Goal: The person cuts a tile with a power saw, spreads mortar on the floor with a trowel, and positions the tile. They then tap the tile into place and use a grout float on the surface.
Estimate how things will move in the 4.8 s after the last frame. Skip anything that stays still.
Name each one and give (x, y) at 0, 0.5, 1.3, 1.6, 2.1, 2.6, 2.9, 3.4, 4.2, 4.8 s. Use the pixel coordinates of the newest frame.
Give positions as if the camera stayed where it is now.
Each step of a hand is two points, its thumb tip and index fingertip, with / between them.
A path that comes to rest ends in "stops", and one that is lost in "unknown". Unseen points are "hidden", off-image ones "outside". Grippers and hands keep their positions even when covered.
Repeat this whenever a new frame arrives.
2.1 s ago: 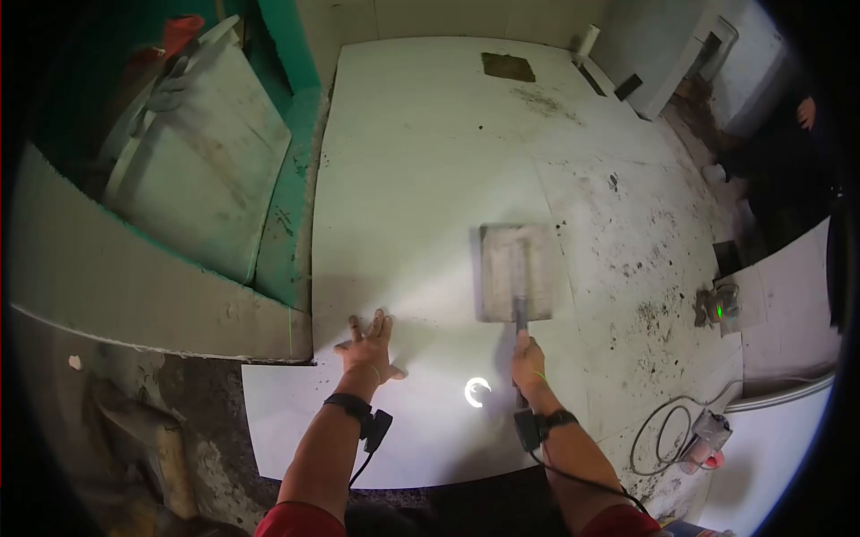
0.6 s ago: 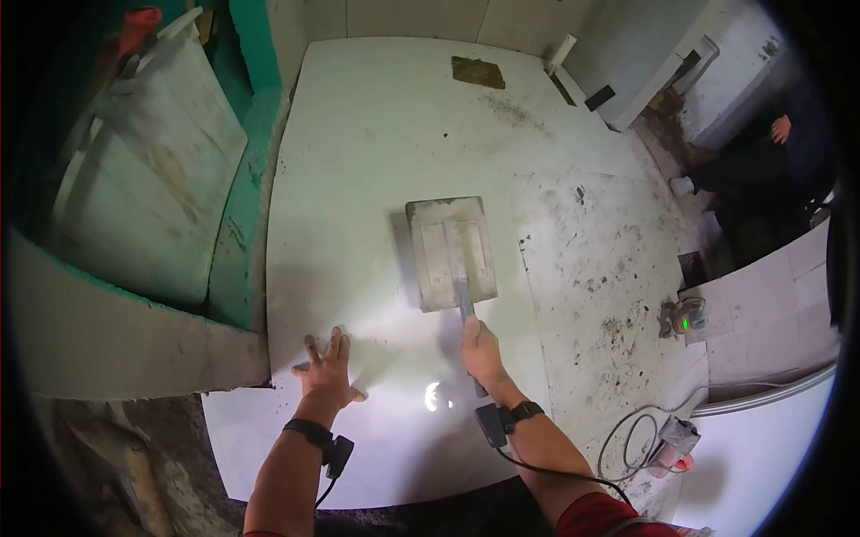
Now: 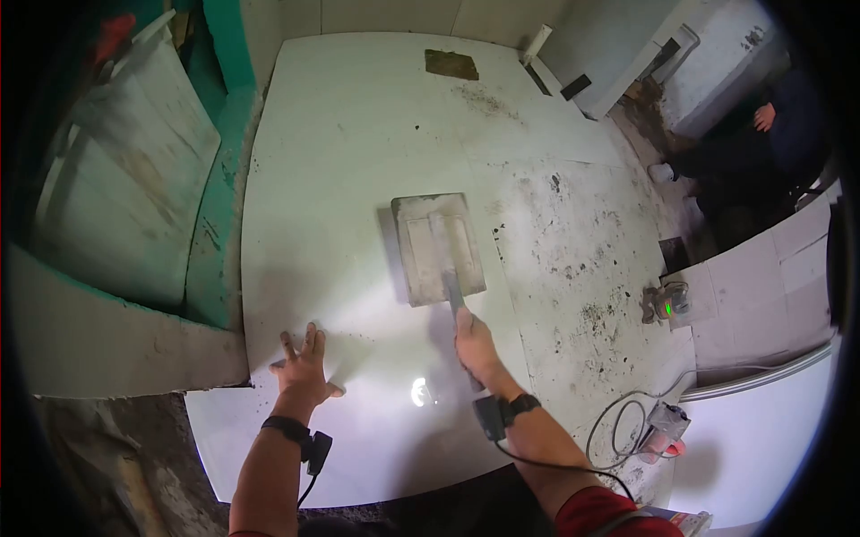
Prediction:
grey rectangular float with dark handle: (442, 260) (447, 272) (464, 280) (469, 299) (465, 329) (469, 359) (474, 391) (477, 407) stops
left hand: (338, 396)/(319, 335) (337, 394)/(319, 333) (336, 399)/(320, 334) (337, 397)/(321, 334) (335, 394)/(324, 331) (333, 397)/(319, 351) (374, 510)/(363, 462) (376, 509)/(369, 471) (257, 490)/(264, 487) (267, 485)/(276, 481)
right hand: (461, 306)/(457, 334) (468, 309)/(465, 338) (483, 323)/(478, 346) (489, 344)/(486, 364) (497, 378)/(496, 390) (498, 401)/(497, 406) (509, 448)/(506, 449) (499, 454)/(496, 454) (528, 450)/(523, 450) (535, 450)/(529, 452)

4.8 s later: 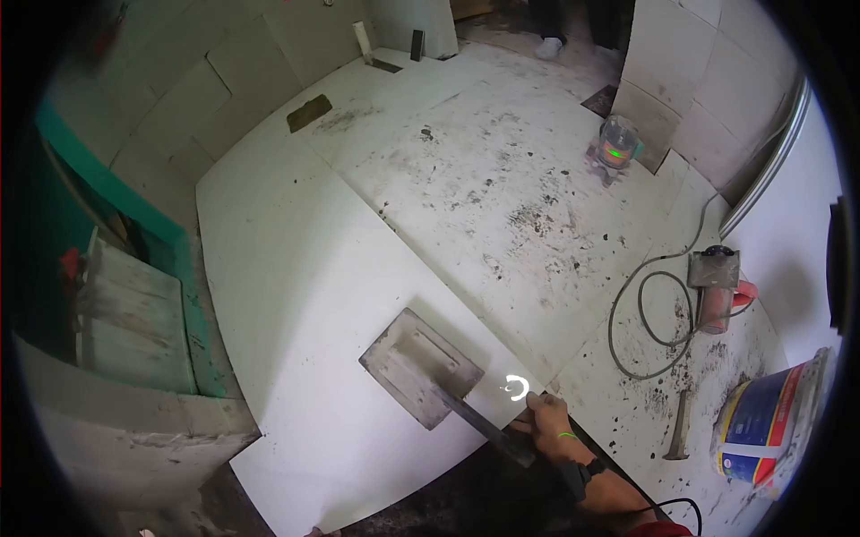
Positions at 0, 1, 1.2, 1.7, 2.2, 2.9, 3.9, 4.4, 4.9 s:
grey rectangular float with dark handle: (431, 379) (431, 379) (431, 379) (413, 359) (405, 314) (413, 310) (336, 228) (346, 242) (361, 262)
left hand: (304, 514)/(313, 511) (314, 523)/(326, 525) (313, 523)/(325, 533) (316, 395)/(302, 381) (322, 373)/(303, 354) (286, 287)/(276, 276) (275, 239)/(269, 228) stops
right hand: (529, 395)/(525, 400) (528, 392)/(525, 405) (527, 393)/(529, 405) (437, 402)/(459, 404) (420, 349)/(444, 355) (423, 339)/(446, 344) (328, 242)/(345, 256) (345, 255)/(361, 264) (364, 275)/(379, 285)

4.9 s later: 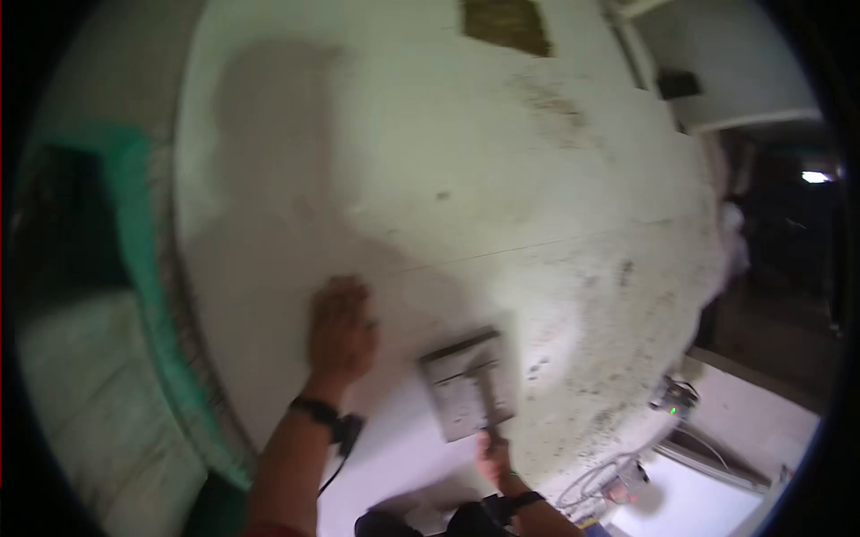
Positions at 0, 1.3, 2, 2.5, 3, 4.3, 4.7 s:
grey rectangular float with dark handle: (472, 392) (405, 425) (424, 438) (472, 449) (467, 505) (469, 512) (445, 504)
left hand: (372, 325)/(362, 288) (258, 344)/(232, 310) (367, 460)/(347, 443) (372, 472)/(357, 463) (396, 520)/(384, 513) (390, 519)/(379, 511) (385, 521)/(371, 515)
right hand: (478, 434)/(481, 434) (424, 462)/(433, 454) (450, 480)/(457, 473) (484, 481)/(484, 470) (480, 525)/(482, 517) (483, 535)/(484, 527) (463, 528)/(470, 517)

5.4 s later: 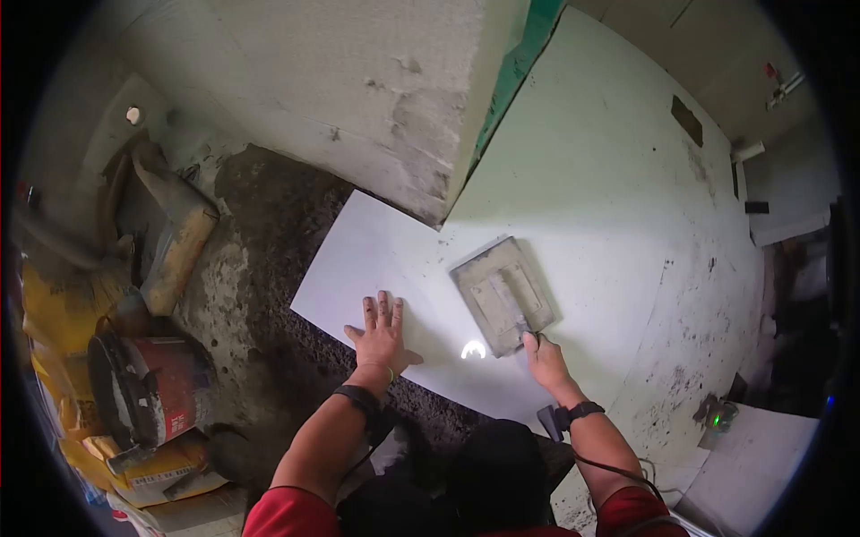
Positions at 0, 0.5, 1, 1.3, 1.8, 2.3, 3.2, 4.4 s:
grey rectangular float with dark handle: (508, 303) (498, 302) (488, 308) (492, 311) (496, 301) (493, 308) (548, 304) (613, 273)
right hand: (529, 333)/(533, 339) (521, 337)/(525, 343) (512, 336)/(518, 340) (516, 341)/(521, 346) (521, 338)/(524, 344) (517, 338)/(522, 346) (568, 374)/(562, 388) (613, 323)/(603, 335)

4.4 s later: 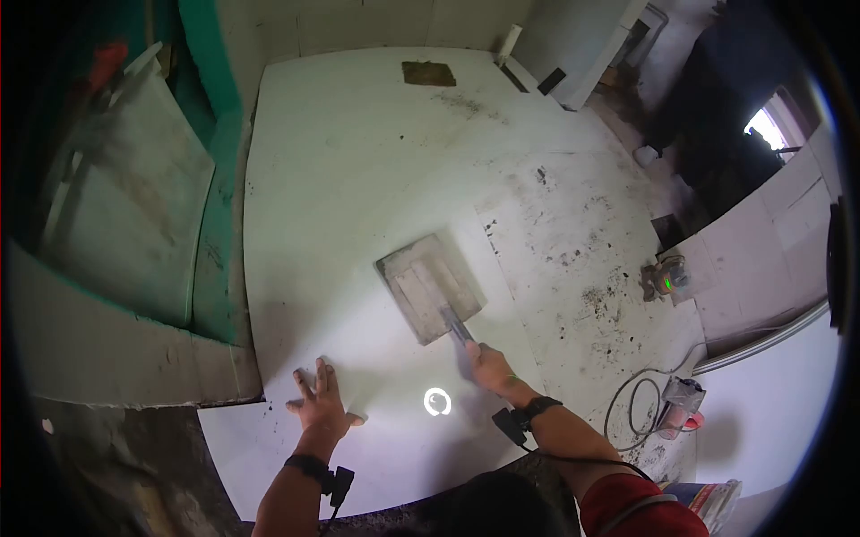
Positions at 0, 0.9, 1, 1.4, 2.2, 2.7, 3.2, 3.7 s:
left hand: (361, 425)/(326, 369) (347, 422)/(327, 379) (350, 425)/(330, 384) (362, 436)/(343, 401) outside unknown
right hand: (469, 343)/(476, 351) (552, 455)/(552, 462) (554, 458)/(553, 462) (539, 452)/(541, 452) (617, 493)/(619, 497) (721, 511)/(724, 516) unknown

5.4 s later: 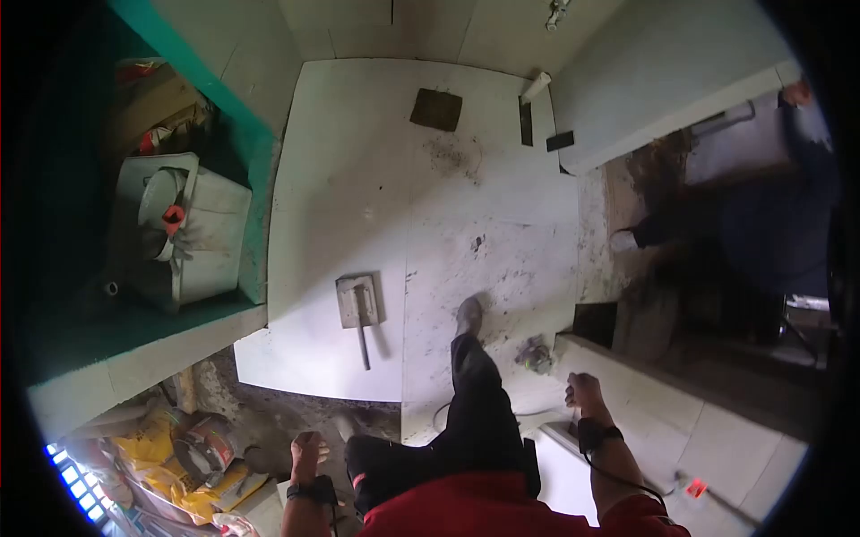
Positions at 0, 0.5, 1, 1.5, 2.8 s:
grey rectangular float with dark handle: (359, 309) (359, 309) (359, 309) (359, 309) (372, 150)
left hand: (316, 433)/(319, 435) (389, 391)/(393, 393) (380, 296)/(385, 302) (365, 331)/(345, 332) (399, 242)/(377, 247)
right hand: (569, 378)/(568, 387) (591, 169)/(598, 180) (506, 88)/(515, 92) (451, 98)/(459, 96) (396, 149)/(404, 153)

